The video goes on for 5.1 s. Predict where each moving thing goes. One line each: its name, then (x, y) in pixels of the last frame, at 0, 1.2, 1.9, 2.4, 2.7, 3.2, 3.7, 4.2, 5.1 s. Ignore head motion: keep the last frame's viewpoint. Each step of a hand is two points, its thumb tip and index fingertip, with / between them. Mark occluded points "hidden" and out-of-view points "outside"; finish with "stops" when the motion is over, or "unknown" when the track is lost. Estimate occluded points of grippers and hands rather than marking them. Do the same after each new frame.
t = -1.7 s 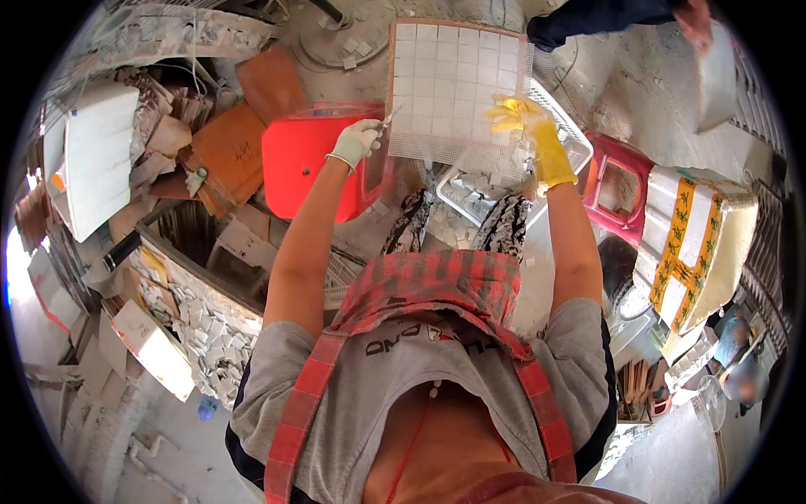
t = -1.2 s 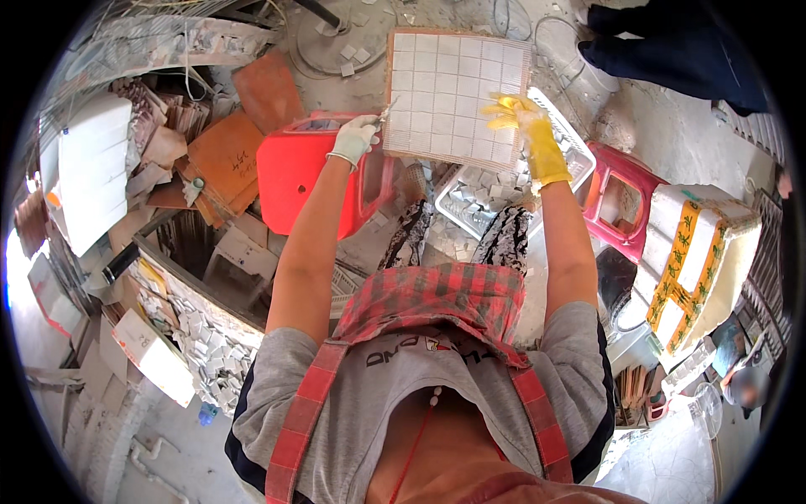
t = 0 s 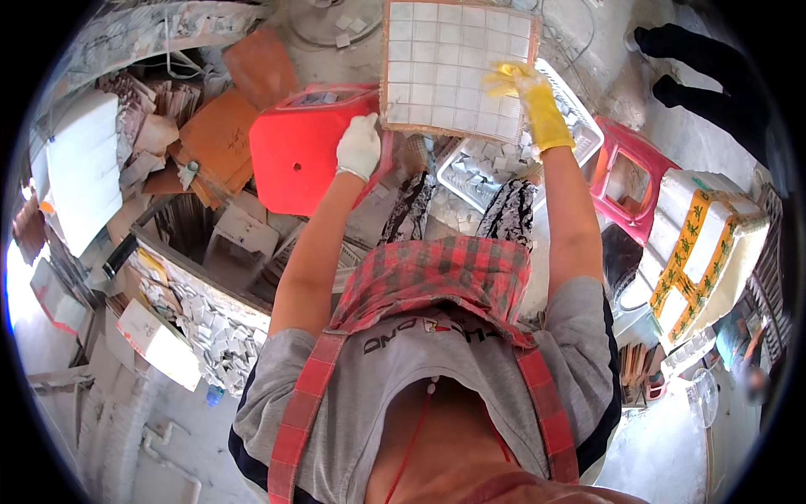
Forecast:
small metal tweezers: (380, 115) (379, 133) (367, 151) (365, 181) (548, 160) (746, 210) (739, 215) (737, 209) (740, 203)
left hand: (370, 130)/(372, 116) (368, 151)/(372, 132) (365, 173)/(361, 160) (362, 199)/(357, 183) (541, 170)/(546, 150) (742, 216)/(749, 207) (736, 215)/(744, 209) (734, 209)/(742, 205) (739, 205)/(744, 198)
right hand: (509, 71)/(498, 70) (398, 47)/(389, 23) (406, 107)/(399, 81) (499, 100)/(497, 81) (651, 203)/(660, 191) (719, 245)/(725, 247) (670, 201)/(674, 184) (712, 202)/(715, 196) (710, 230)/(709, 227)

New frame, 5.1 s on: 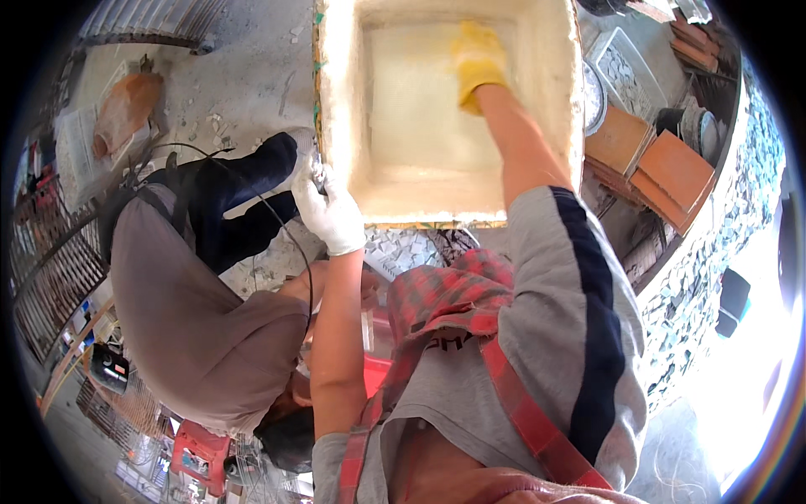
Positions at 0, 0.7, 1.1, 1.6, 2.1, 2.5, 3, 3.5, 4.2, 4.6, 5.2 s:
small metal tweezers: (317, 170) (327, 158) (325, 155) (480, 128) (589, 193) (441, 82) (444, 78) (423, 102) (336, 260) (357, 316) (358, 364)
white mesh sheet: hidden hidden hidden hidden hidden hidden hidden hidden (430, 102) (508, 76) (364, 313)
left hand: (322, 170)/(308, 161) (327, 161)/(315, 152) (332, 157)/(314, 149) (492, 151)/(463, 148) (562, 203)/(552, 193) (427, 89)/(424, 85) (431, 84)/(432, 80) (403, 114)/(410, 109) (345, 274)/(335, 258) (358, 327)/(352, 314) (361, 374)/(360, 361)
right hand: (438, 53)/(439, 42) (382, 67)/(373, 72) (441, 127)/(440, 119) (458, 35)/(436, 32) (499, 58)/(473, 45) (463, 142)/(466, 136) (474, 152)/(477, 145) (484, 148)/(486, 137) (483, 89)/(475, 82) (595, 47)/(581, 39) (361, 291)/(360, 291)

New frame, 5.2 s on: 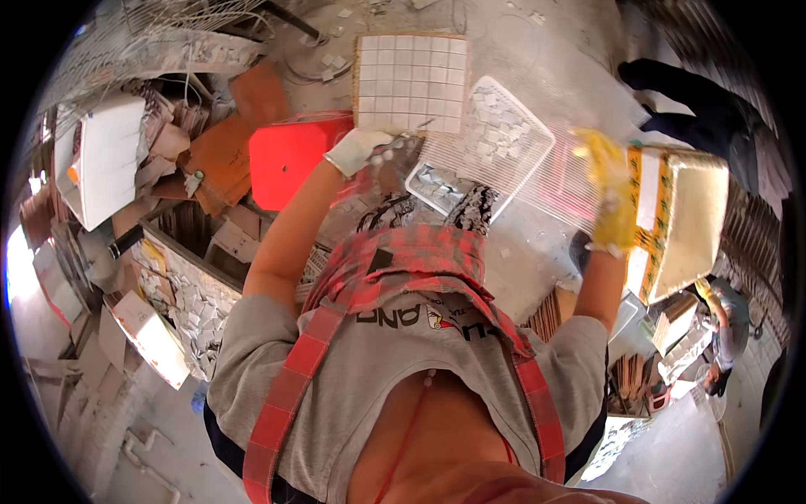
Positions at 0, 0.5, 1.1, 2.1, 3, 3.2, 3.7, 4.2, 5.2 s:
small metal tweezers: (409, 131) (354, 111) (352, 108) (359, 124) (358, 129) (359, 129) (358, 132) (345, 183) (430, 136)
white mesh sheet: (535, 145) (411, 89) stops
left hand: (393, 138)/(410, 133) (339, 123)/(347, 117) (340, 116)/(347, 112) (350, 137)/(354, 127) (348, 145)/(352, 132) (349, 145)/(353, 132) (350, 148)/(351, 136) (341, 201)/(340, 191) (422, 143)/(427, 134)
right hand: (595, 154)/(584, 150) (462, 90)/(455, 92) (454, 78)/(450, 80) (452, 76)/(448, 81) (383, 90)/(376, 73) (372, 61)/(368, 43) (413, 96)/(415, 77) (349, 116)/(345, 98) (500, 144)/(499, 142)

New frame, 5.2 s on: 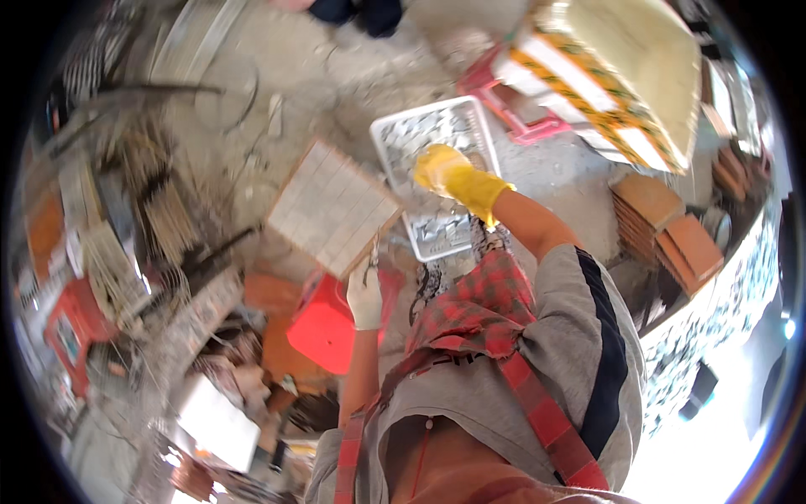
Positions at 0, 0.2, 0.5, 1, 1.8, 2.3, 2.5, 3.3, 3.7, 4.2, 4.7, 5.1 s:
small metal tweezers: (373, 256) (493, 88) (620, 49) (598, 63) (585, 48) (636, 70) (614, 120) (496, 258) (412, 312) (353, 289) (333, 269) (372, 251)
white mesh sheet: hidden hidden hidden hidden hidden (623, 40) (626, 62) (588, 211) (476, 250) (379, 250) (339, 224) (431, 186)
left hand: (372, 268)/(370, 255) (472, 113)/(480, 95) (603, 39)/(606, 40) (587, 56)/(585, 59) (572, 39)/(569, 43) (623, 91)/(623, 72) (602, 137)/(603, 121) (479, 272)/(495, 258) (405, 330)/(417, 311) (353, 304)/(356, 292) (335, 279)/(335, 268) (369, 257)/(366, 252)
right hand: (430, 181)/(429, 179) (540, 181)/(541, 183) (612, 225)/(609, 232) (622, 255)/(620, 257) (613, 103)/(606, 89) (650, 58)/(650, 62) (660, 69)/(663, 63) (674, 204)/(658, 191) (537, 218)/(524, 220) (399, 208)/(391, 209) (355, 186)/(349, 187) (458, 156)/(451, 151)

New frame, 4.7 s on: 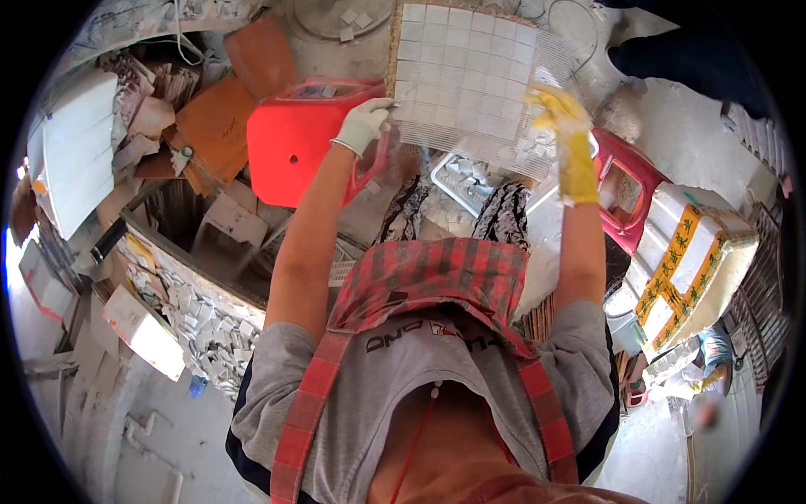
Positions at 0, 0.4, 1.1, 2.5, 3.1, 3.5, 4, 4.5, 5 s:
small metal tweezers: (395, 105) (445, 135) hidden (450, 89) (420, 136) (385, 100) (386, 102) (379, 100) (392, 121)
white mesh sheet: (479, 91) (578, 178) (581, 196) (580, 186) (519, 125) (470, 72) (463, 69) stops
left hand: (387, 114)/(397, 106) (437, 136)/(437, 129) (424, 85)/(426, 73) (433, 91)/(443, 77) (399, 143)/(410, 139) (368, 112)/(379, 105) (371, 111)/(380, 105) (367, 117)/(370, 108) (378, 139)/(379, 127)
right hand: (551, 101)/(540, 92) (628, 202)/(622, 190) (627, 233)/(619, 220) (627, 228)/(621, 215) (577, 134)/(565, 124) (530, 77)/(517, 70) (520, 68)/(508, 64) (519, 73)/(509, 69) (514, 70)/(516, 81)

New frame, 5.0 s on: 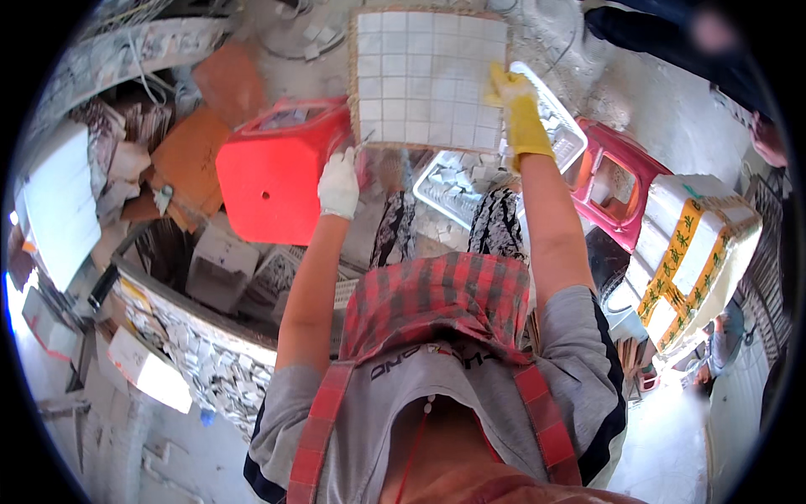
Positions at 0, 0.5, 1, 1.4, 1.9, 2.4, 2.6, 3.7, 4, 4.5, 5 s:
small metal tweezers: (361, 144) (360, 146) (362, 148) (358, 149) (356, 221) (424, 121) (452, 81) (326, 165) (294, 193) (287, 212) (504, 262)
left hand: (349, 165)/(349, 151) (347, 168)/(346, 154) (351, 173)/(351, 155) (346, 176)/(346, 158) (352, 240)/(349, 226) (412, 144)/(414, 125) (433, 98)/(440, 83) (446, 173)/(449, 159) (285, 209)/(290, 196) (281, 222)/(282, 211) (480, 271)/(487, 256)
right hand: (487, 70)/(491, 82) (479, 37)/(492, 36) (376, 52)/(365, 30) (443, 77)/(441, 50) (344, 106)/(337, 88) (562, 139)/(575, 120) (597, 224)/(609, 205) (574, 348)/(582, 340) (572, 337)/(578, 332) (571, 337)/(578, 331) (549, 360)/(556, 357)

